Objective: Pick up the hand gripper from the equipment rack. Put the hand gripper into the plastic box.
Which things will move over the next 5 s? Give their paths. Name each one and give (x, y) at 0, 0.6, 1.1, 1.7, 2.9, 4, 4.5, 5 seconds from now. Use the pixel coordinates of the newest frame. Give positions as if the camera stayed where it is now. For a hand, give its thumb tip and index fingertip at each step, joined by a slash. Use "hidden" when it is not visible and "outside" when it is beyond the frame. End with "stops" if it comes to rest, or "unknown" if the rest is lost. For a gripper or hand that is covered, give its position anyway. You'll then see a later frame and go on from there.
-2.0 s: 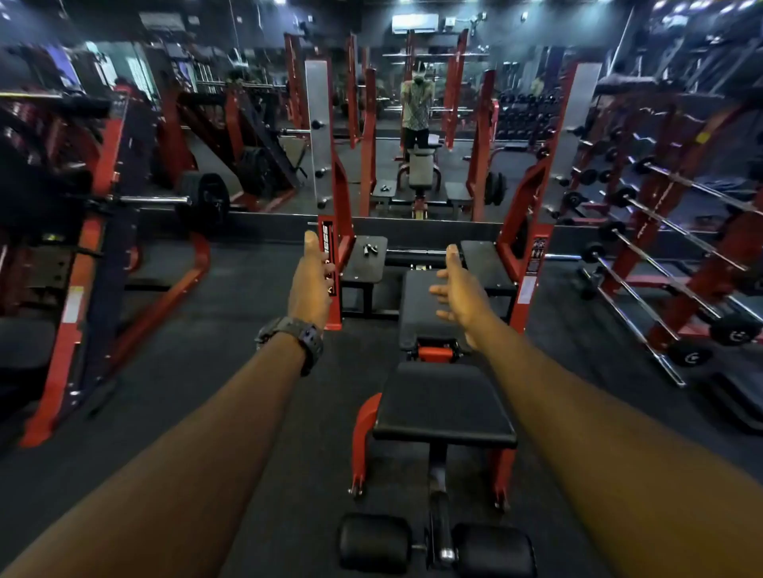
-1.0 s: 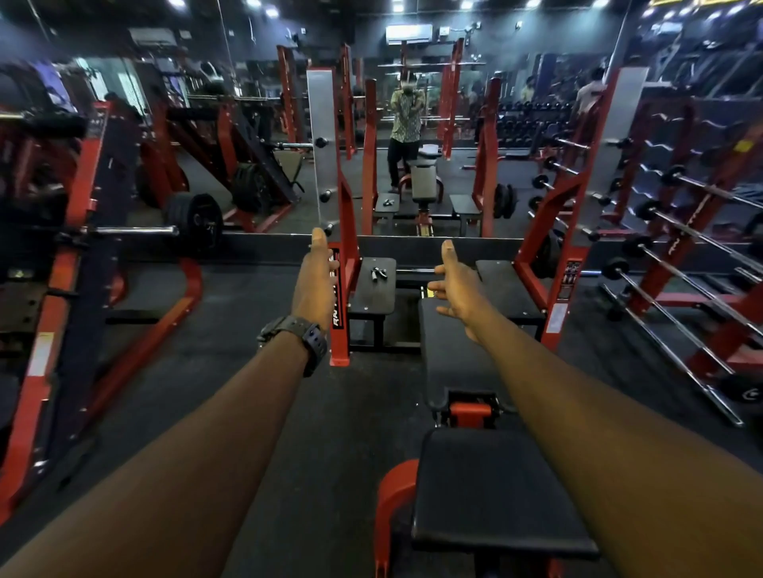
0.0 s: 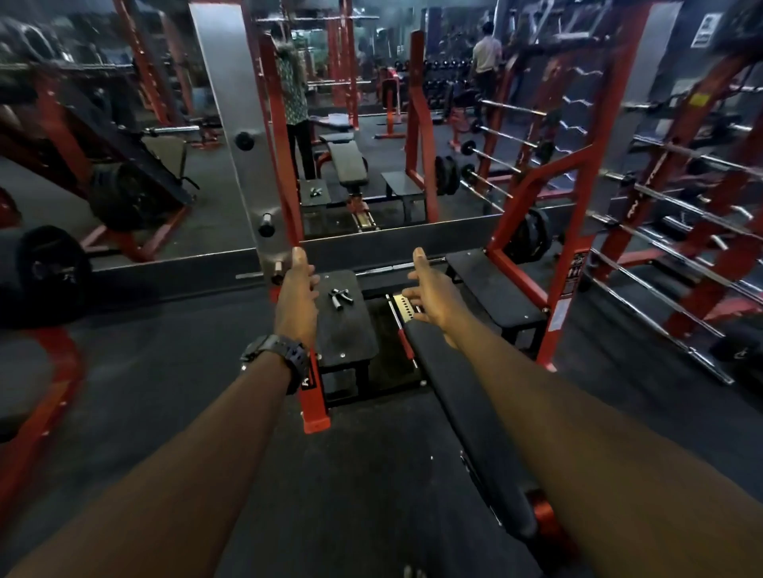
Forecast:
black and gray hand gripper: (341, 298) (341, 298) (341, 298) (341, 298) (382, 159) outside outside hidden
left hand: (299, 250)/(320, 266) (339, 200)/(348, 219) (329, 210)/(339, 223) (331, 263)/(337, 271) (384, 147)/(384, 157) outside/(751, 47) outside unknown
right hand: (416, 250)/(403, 277) (381, 202)/(376, 229) (356, 205)/(353, 234) (352, 259)/(351, 274) (412, 141)/(405, 155) outside unknown

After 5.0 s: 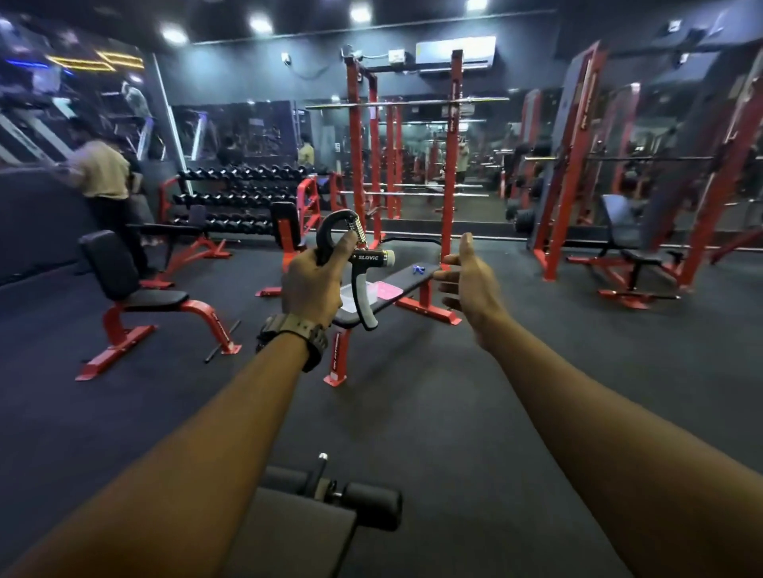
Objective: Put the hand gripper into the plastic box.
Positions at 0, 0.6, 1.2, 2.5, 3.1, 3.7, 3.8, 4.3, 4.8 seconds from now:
black and gray hand gripper: (354, 262) (447, 256) (420, 223) (373, 230) (358, 256) (353, 288) stops
left hand: (353, 233)/(342, 276) (445, 237)/(436, 269) (418, 213)/(416, 232) (365, 231)/(366, 234) (349, 260)/(349, 259) (345, 290)/(345, 292) (344, 293)/(344, 295) (356, 255)/(358, 260) (390, 222)/(394, 228)
right hand: (467, 235)/(440, 263) (488, 239)/(467, 259) (452, 210)/(440, 227) (380, 220)/(377, 231) (365, 246)/(364, 256) (359, 267)/(359, 276) (360, 269)/(359, 278) (369, 253)/(368, 262) (406, 226)/(404, 233)

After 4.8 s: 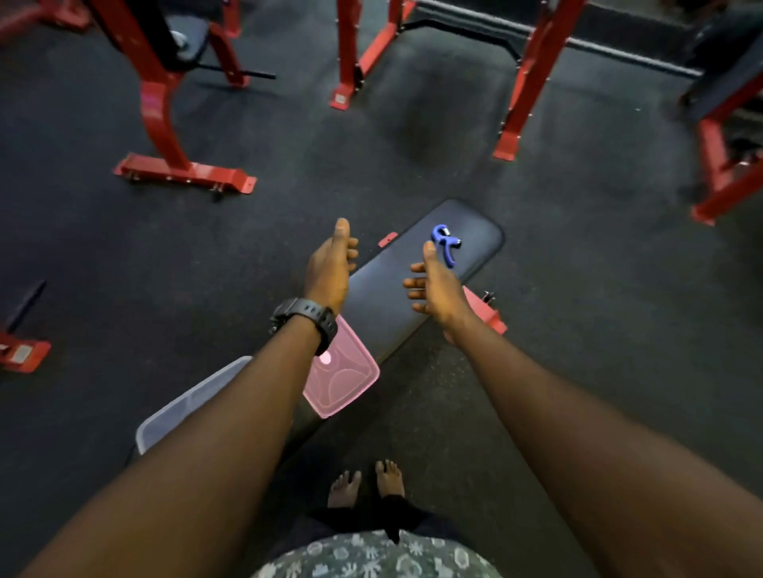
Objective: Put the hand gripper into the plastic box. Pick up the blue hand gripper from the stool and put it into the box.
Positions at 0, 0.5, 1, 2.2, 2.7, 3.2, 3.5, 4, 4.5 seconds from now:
blue hand gripper: (445, 243) (445, 243) (445, 243) (443, 237) (419, 216) (202, 359) (164, 410) (183, 441) (186, 446)
left hand: (341, 223)/(362, 247) (461, 210)/(469, 235) (440, 199)/(443, 218) (410, 211)/(416, 224) (380, 176)/(388, 193) (65, 369)/(123, 355) outside/(64, 420) (60, 448)/(102, 440) (6, 436)/(71, 420)
right hand: (425, 242)/(407, 271) (563, 255)/(527, 276) (533, 235)/(504, 256) (426, 244)/(453, 245) (403, 219)/(411, 215) (190, 362)/(210, 347) (157, 418)/(177, 396) (209, 450)/(193, 428) (145, 418)/(165, 402)

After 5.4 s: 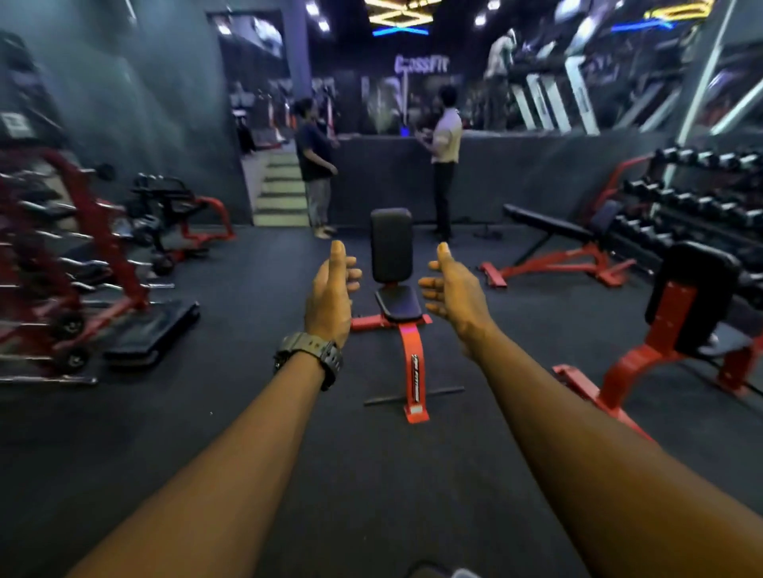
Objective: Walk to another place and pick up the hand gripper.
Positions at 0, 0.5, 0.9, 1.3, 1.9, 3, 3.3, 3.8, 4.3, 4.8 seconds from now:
left hand: (337, 248)/(360, 265) (121, 188)/(177, 214) outside/(74, 208) outside/(80, 204) outside (7, 151)/(49, 170) (36, 156)/(67, 170) (63, 141)/(86, 153) (109, 141)/(122, 151) (136, 137)/(146, 146)
right hand: (442, 248)/(426, 269) (282, 186)/(268, 217) (221, 181)/(207, 211) (232, 184)/(219, 213) (143, 157)/(135, 191) (131, 150)/(130, 170) (128, 151)/(129, 168) (132, 144)/(134, 156) (159, 140)/(158, 151) (171, 139)/(171, 148)

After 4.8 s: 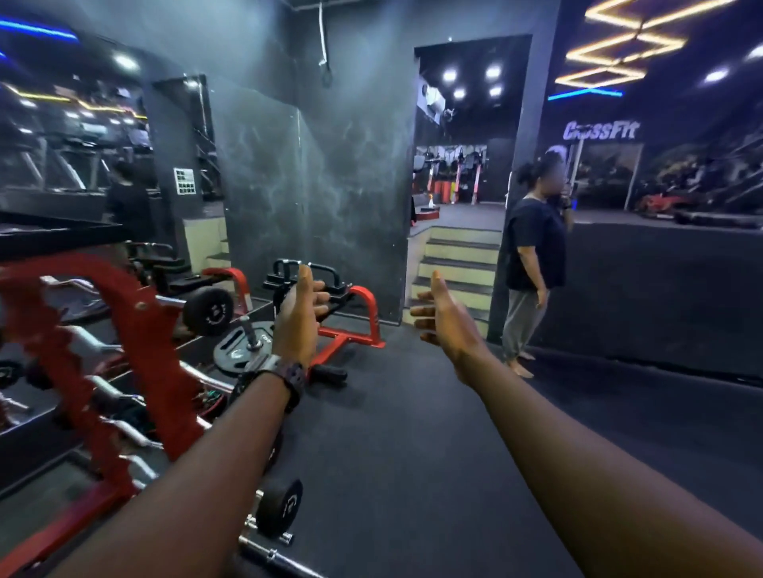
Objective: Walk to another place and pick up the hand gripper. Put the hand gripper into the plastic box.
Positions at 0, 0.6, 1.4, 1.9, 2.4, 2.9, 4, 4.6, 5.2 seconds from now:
black hand gripper: hidden hidden hidden (326, 296) (326, 296) (327, 293) (310, 199) (404, 216) (515, 268)
left hand: (304, 265)/(329, 287) (347, 233)/(352, 246) (342, 229)/(344, 238) (329, 233)/(332, 240) (322, 242)/(323, 250) (310, 247)/(312, 254) (350, 185)/(332, 194) (456, 196)/(450, 212) (621, 221)/(631, 255)
right hand: (435, 271)/(412, 297) (407, 234)/(398, 250) (375, 235)/(371, 245) (350, 242)/(348, 254) (332, 273)/(335, 278) (329, 293)/(331, 295) (312, 201)/(313, 207) (417, 216)/(411, 228) (530, 270)/(540, 281)

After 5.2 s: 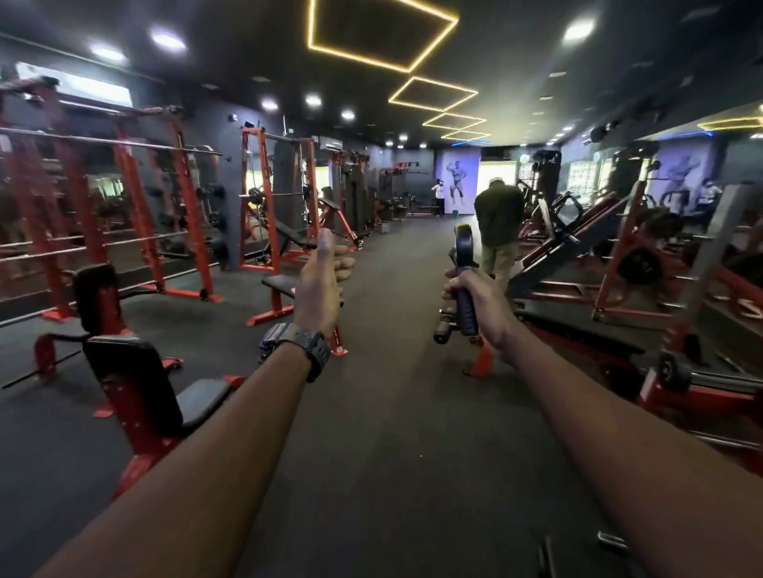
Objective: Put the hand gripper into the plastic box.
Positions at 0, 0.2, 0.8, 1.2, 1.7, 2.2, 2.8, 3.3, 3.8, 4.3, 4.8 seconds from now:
black hand gripper: (465, 277) (435, 264) (363, 226) (359, 215) (361, 217) (344, 220) (328, 237) (319, 262) (317, 287) (320, 241) hidden
left hand: (323, 226)/(354, 249) (343, 227)/(359, 240) (340, 210)/(350, 221) (346, 205)/(353, 213) (341, 211)/(344, 218) (328, 214)/(331, 220) (312, 224)/(315, 230) (302, 240)/(304, 246) (304, 250)/(307, 256) (313, 218)/(316, 222) (341, 194)/(346, 198)
right hand: (446, 283)/(441, 279) (427, 270)/(421, 267) (362, 232)/(359, 235) (357, 221)/(356, 225) (356, 225)/(357, 230) (340, 230)/(342, 233) (326, 247)/(327, 247) (317, 269)/(321, 269) (318, 289)/(320, 287) (324, 226)/(323, 231) (354, 194)/(355, 200)

